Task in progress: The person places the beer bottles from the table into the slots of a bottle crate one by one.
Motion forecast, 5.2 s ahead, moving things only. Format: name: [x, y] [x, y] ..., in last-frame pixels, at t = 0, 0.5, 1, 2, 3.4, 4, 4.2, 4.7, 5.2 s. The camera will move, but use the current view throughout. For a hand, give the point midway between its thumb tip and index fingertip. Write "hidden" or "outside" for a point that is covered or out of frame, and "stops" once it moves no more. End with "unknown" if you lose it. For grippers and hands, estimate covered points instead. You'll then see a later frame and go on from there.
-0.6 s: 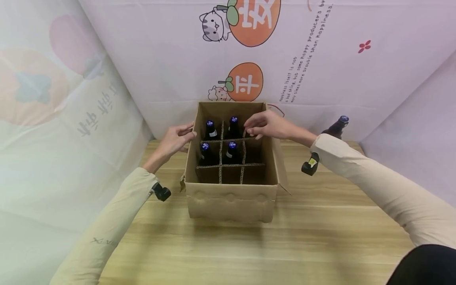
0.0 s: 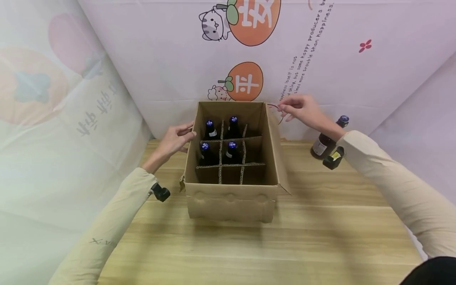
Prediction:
brown beer bottle with blue cap: [327, 140] [327, 140] [327, 140] [326, 137] [282, 91] [269, 96] [247, 116] [210, 153] [206, 173]
right hand: [284, 107] [324, 102] [350, 107] [342, 122] [313, 57] [275, 63] [249, 81] [207, 126] [207, 176]

